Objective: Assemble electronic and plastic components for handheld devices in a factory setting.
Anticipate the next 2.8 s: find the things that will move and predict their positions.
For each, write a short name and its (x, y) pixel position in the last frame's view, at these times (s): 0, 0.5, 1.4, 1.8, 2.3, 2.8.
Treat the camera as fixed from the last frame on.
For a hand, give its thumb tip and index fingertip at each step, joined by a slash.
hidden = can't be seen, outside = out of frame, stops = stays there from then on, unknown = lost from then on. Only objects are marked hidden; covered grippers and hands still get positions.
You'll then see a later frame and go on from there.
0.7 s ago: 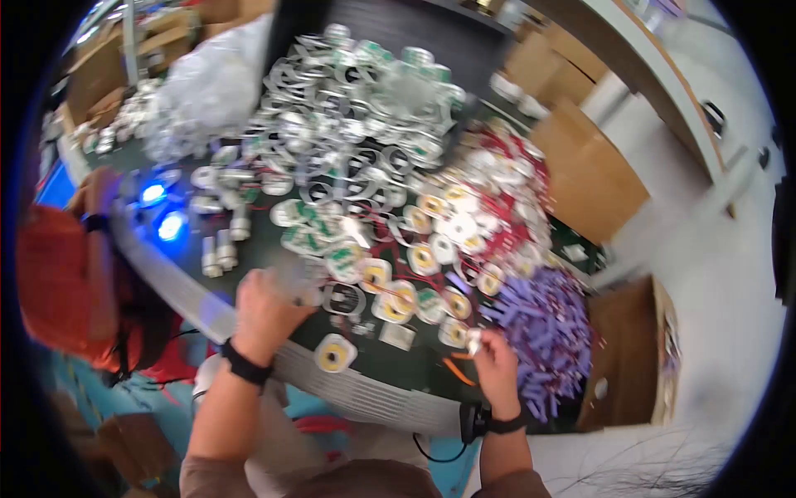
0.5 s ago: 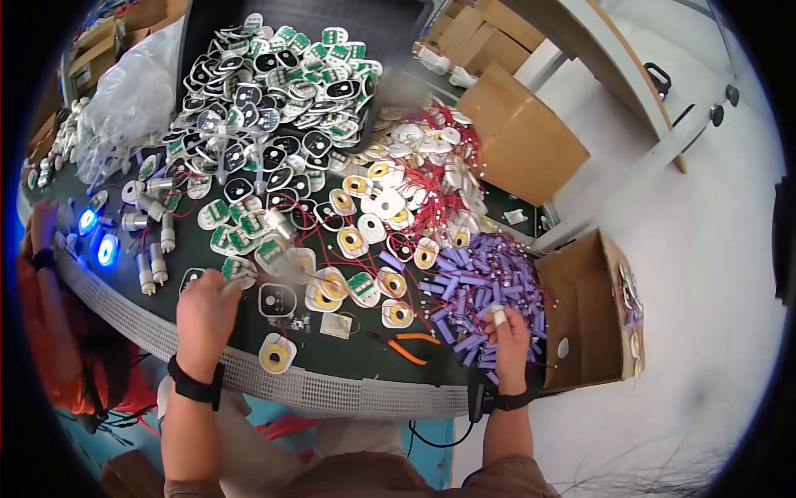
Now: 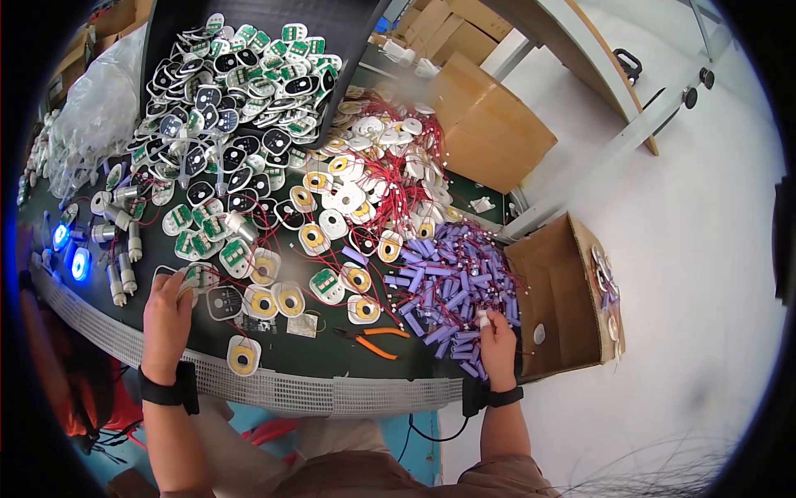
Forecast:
white oval plate with green circuit board: (236, 256) (236, 256) (236, 256) (250, 260) (142, 180) hidden
left hand: (185, 291)/(180, 270) (181, 290)/(172, 269) (206, 257)/(202, 246) (245, 266)/(237, 253) (163, 197)/(143, 153) (240, 328)/(244, 317)
right hand: (482, 325)/(483, 316) (502, 321)/(502, 314) (511, 249)/(507, 235) (356, 315)/(352, 305) (357, 305)/(356, 294) (261, 321)/(258, 307)

